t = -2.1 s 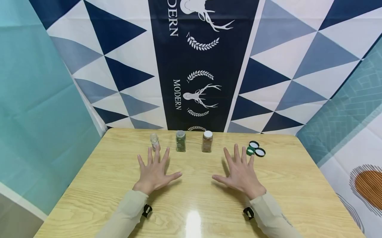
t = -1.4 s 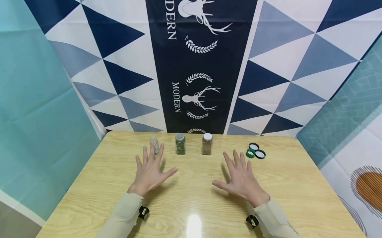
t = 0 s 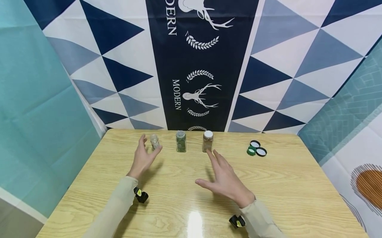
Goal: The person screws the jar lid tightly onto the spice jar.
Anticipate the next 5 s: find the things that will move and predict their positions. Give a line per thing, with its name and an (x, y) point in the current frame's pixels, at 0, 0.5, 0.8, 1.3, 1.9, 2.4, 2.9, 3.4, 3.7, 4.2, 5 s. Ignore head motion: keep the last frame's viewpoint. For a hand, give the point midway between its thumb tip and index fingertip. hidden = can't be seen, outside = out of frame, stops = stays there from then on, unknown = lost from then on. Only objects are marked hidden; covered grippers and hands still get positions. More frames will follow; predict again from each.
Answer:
small clear spice jar with pale contents: (155, 142) (155, 142) (155, 142) (156, 141) (157, 145) (159, 152) (164, 158) (168, 161) (172, 164) (178, 165) (183, 167)
left hand: (158, 139) (159, 139) (159, 140) (161, 141) (163, 145) (166, 151) (171, 158) (177, 164) (181, 166) (187, 168) (190, 171)
right hand: (208, 164) (201, 167) (200, 167) (200, 166) (199, 163) (198, 160) (192, 159) (191, 154) (191, 154) (189, 159) (188, 162)

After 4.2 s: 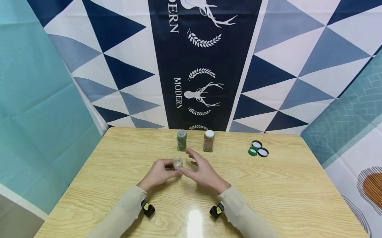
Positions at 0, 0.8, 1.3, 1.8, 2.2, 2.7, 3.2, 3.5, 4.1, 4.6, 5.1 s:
small clear spice jar with pale contents: (178, 165) (183, 167) (186, 167) (189, 167) (191, 168) (194, 170) (196, 173) (197, 175) stops
left hand: (188, 168) (191, 170) (195, 171) (197, 171) (200, 172) (203, 174) (204, 177) (205, 178) (206, 179) (205, 181) (205, 182)
right hand: (189, 158) (188, 162) (190, 166) (192, 166) (195, 168) (199, 172) (199, 175) (201, 176) (202, 178) stops

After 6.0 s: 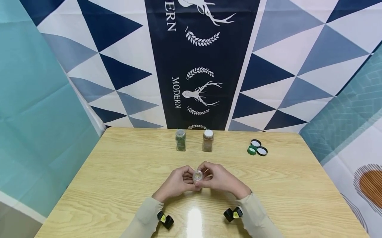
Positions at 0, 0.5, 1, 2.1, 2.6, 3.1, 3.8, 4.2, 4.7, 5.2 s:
right hand: (203, 180) (203, 180) (211, 167) (240, 142) (250, 141) (257, 140) (256, 142) (256, 146) (256, 149) (256, 150)

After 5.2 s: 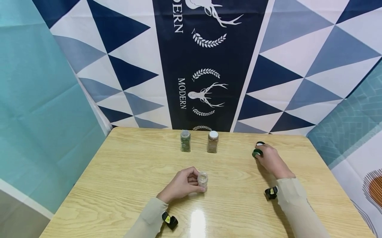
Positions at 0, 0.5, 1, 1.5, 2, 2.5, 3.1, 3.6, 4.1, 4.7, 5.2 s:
green jar lid: (257, 153) (248, 154) (248, 153) (248, 155) (243, 156) (237, 157) (231, 157) (224, 160) (221, 162) (219, 164) (218, 167)
left hand: (209, 185) (209, 185) (209, 185) (210, 184) (211, 185) (211, 186) (211, 186) (211, 186) (211, 186) (212, 180) (211, 176)
right hand: (262, 152) (257, 151) (253, 150) (252, 153) (248, 155) (242, 156) (236, 157) (228, 161) (226, 163) (224, 166) (223, 168)

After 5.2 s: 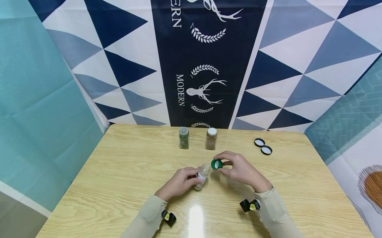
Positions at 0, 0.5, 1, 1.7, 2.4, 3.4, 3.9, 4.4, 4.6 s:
green jar lid: (217, 165) (216, 166) (214, 166) (211, 166) (209, 168) stops
right hand: (221, 165) (221, 167) (219, 167) (216, 166) (214, 168) (214, 169) (214, 163) (216, 170) (216, 169)

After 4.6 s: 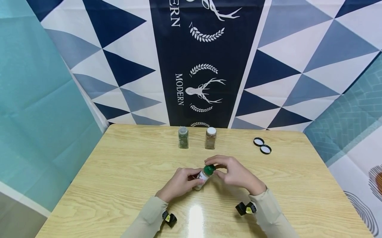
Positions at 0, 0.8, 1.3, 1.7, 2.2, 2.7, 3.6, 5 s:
right hand: (215, 169) (214, 167) (214, 162) (214, 167) (216, 168) (215, 168) (216, 160) (214, 167)

